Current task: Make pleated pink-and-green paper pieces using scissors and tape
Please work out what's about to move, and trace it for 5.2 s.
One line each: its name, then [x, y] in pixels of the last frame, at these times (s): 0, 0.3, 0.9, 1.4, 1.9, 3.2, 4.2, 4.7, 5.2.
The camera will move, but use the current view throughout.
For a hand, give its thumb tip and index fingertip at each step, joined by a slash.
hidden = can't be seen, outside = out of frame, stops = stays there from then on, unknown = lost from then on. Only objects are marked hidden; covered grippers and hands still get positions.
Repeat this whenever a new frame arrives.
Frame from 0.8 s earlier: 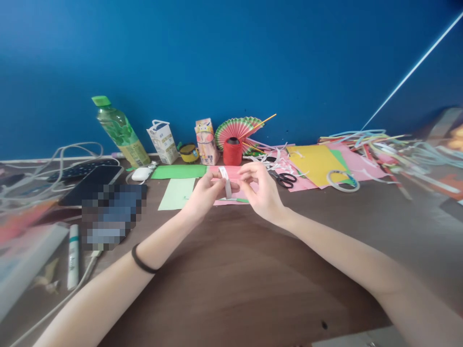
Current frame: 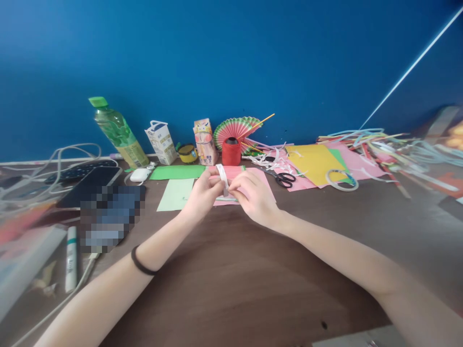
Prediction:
white tape roll: [224, 180] [226, 181] [225, 182] [222, 181] [227, 187] [196, 175] [193, 183] stops
narrow green paper strip: [229, 200] [229, 200] [229, 200] [229, 200] [229, 200] [229, 200] [230, 205] [234, 209] [229, 211]
left hand: [227, 184]/[226, 176] [230, 186]/[228, 173] [229, 185]/[229, 172] [227, 181]/[229, 172] [234, 192]/[240, 188] [204, 185]/[203, 188] [224, 205]/[226, 206] [231, 210]/[231, 210] [236, 215]/[236, 210]
right hand: [233, 188]/[233, 195] [235, 183]/[233, 184] [235, 188]/[233, 195] [233, 190]/[232, 196] [241, 175]/[241, 178] [245, 166]/[250, 167] [241, 173]/[246, 172] stops

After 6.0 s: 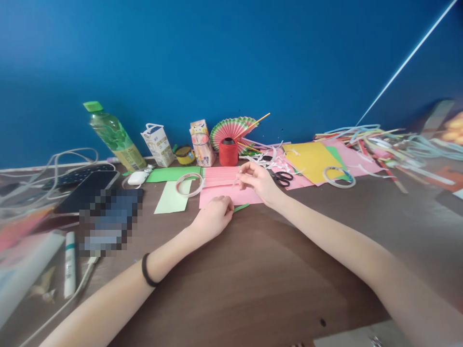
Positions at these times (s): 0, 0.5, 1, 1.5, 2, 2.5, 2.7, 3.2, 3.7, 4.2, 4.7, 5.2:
narrow green paper strip: [234, 210] [232, 215] [237, 207] [219, 219] [223, 220] stops
left hand: [229, 213]/[232, 214] [228, 215]/[229, 215] [233, 208]/[234, 214] [229, 196]/[233, 193] stops
right hand: [236, 175]/[241, 174] [237, 176]/[242, 174] [240, 173]/[244, 170] [235, 179]/[241, 172] [232, 184]/[237, 179] stops

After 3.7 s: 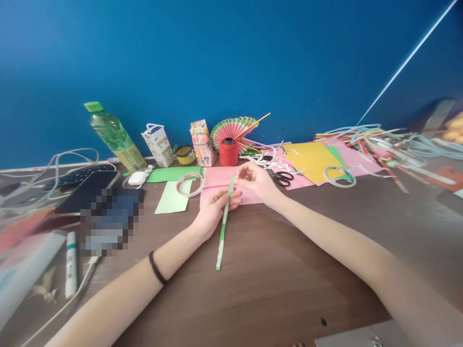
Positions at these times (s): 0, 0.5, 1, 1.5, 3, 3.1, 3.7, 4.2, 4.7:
narrow green paper strip: [226, 220] [226, 220] [226, 220] [225, 220] [226, 220] [226, 220] [226, 222] [228, 231] [230, 235]
right hand: [234, 181]/[239, 175] [234, 184]/[238, 179] [234, 184]/[237, 179] [234, 184]/[238, 178] [234, 187]/[237, 179] [234, 187]/[236, 179] [233, 190]/[234, 181] [235, 191]/[231, 187] [234, 183]/[234, 186]

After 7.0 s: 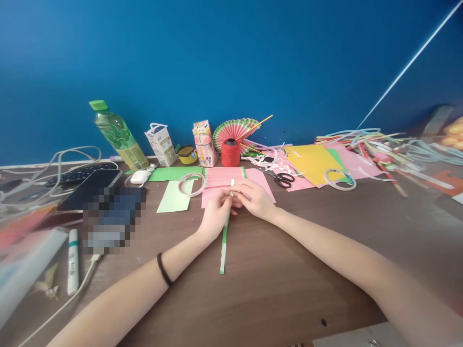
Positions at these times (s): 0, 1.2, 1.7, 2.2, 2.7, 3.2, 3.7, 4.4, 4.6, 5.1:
left hand: [234, 196]/[236, 197] [233, 202]/[238, 202] [232, 201]/[237, 202] [232, 200]/[237, 201] [233, 199]/[236, 200] [230, 199]/[234, 198] [231, 198]/[235, 196] [232, 196]/[237, 193] [233, 197]/[238, 194] [234, 200]/[239, 187]
right hand: [237, 193]/[229, 192] [238, 196]/[235, 201] [238, 197]/[234, 200] [238, 195]/[234, 199] [237, 195]/[234, 198] [254, 171]/[253, 173] [289, 155]/[287, 162] [239, 179]/[237, 181] stops

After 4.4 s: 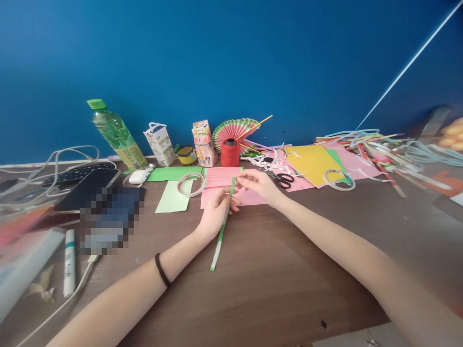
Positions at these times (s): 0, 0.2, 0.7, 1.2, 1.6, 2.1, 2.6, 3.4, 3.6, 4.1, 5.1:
narrow green paper strip: [224, 224] [224, 225] [224, 226] [223, 225] [221, 226] [222, 223] [233, 223] [234, 224] [230, 226] [222, 215] [233, 182]
left hand: [231, 197]/[237, 193] [232, 198]/[238, 194] [233, 200]/[238, 187] [231, 198]/[235, 184] [231, 196]/[236, 187] [230, 195]/[235, 193] [235, 194]/[236, 196] [234, 194]/[234, 199] [233, 194]/[233, 199] [233, 193]/[235, 198] [231, 192]/[232, 196]
right hand: [239, 180]/[237, 181] [238, 182]/[237, 181] [240, 182]/[237, 183] [242, 182]/[235, 184] [245, 181]/[236, 183] [233, 187]/[235, 194] [232, 192]/[234, 195] [233, 192]/[237, 196] [233, 192]/[237, 196] [233, 188]/[237, 191] [252, 163]/[255, 168]

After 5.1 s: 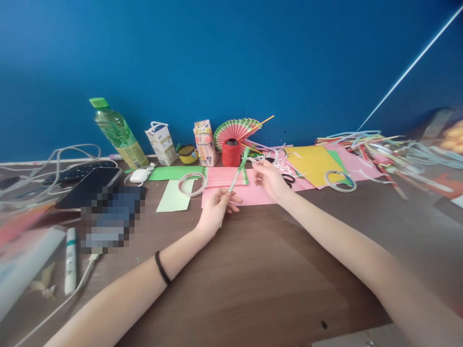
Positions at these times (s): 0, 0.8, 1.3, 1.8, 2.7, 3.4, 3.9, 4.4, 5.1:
narrow green paper strip: [234, 182] [230, 197] [230, 191] [231, 192] [232, 193] [229, 203] [229, 203] [233, 201] [235, 184]
right hand: [253, 163]/[256, 168] [237, 190]/[230, 193] [237, 193]/[234, 198] [238, 193]/[235, 198] [238, 192]/[236, 196] [284, 155]/[283, 156] [279, 161]/[275, 160] [233, 191]/[230, 195] [242, 182]/[230, 187]

